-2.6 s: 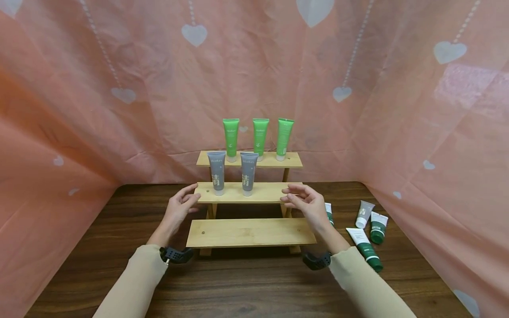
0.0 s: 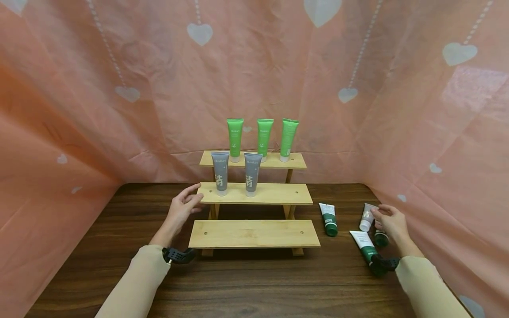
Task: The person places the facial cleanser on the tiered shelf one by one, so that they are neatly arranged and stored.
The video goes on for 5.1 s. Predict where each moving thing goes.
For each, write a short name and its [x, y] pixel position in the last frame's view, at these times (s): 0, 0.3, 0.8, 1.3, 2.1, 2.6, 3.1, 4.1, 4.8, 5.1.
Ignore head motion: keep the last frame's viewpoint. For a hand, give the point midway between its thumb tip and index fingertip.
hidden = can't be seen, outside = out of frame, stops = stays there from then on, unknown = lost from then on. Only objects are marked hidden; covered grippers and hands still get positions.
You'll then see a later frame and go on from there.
gray facial cleanser tube: [367, 217] [367, 216] [362, 216] [358, 212] [357, 212] [356, 211] [351, 211] [357, 208] stops
right hand: [378, 207] [374, 211] [366, 214] [364, 214] [363, 211] [360, 210] [359, 211] [364, 210] [364, 207] [364, 205]

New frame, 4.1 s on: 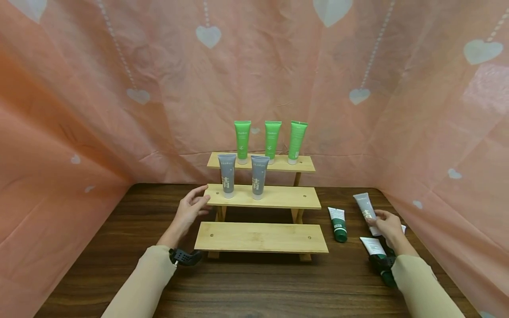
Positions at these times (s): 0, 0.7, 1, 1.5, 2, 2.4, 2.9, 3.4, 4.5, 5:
gray facial cleanser tube: [368, 214] [369, 212] [370, 211] [367, 207] [361, 200] [359, 197] [346, 192] [332, 187] [296, 177] [290, 177]
right hand: [376, 215] [376, 213] [375, 211] [372, 207] [366, 201] [360, 197] [350, 191] [336, 185] [301, 174] [296, 173]

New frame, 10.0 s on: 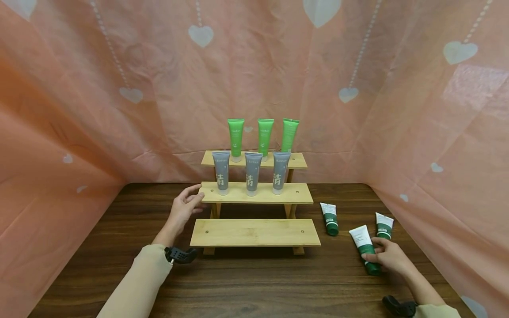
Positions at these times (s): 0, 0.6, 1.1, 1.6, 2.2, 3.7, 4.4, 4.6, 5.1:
white and dark green cleanser tube: [366, 249] [364, 243] [360, 237] [357, 230] [346, 224] [284, 213] [259, 215] [251, 214] [239, 215]
right hand: [372, 247] [370, 241] [366, 236] [363, 229] [354, 226] [293, 213] [268, 212] [260, 212] [248, 213]

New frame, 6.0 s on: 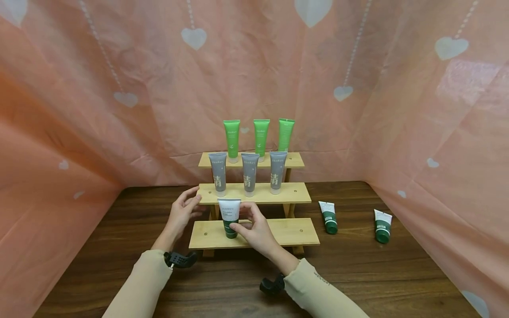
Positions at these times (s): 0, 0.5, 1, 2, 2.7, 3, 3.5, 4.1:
right hand: [238, 217] [243, 220] [256, 220] [294, 218] [319, 218] [329, 219] [340, 214] [338, 211]

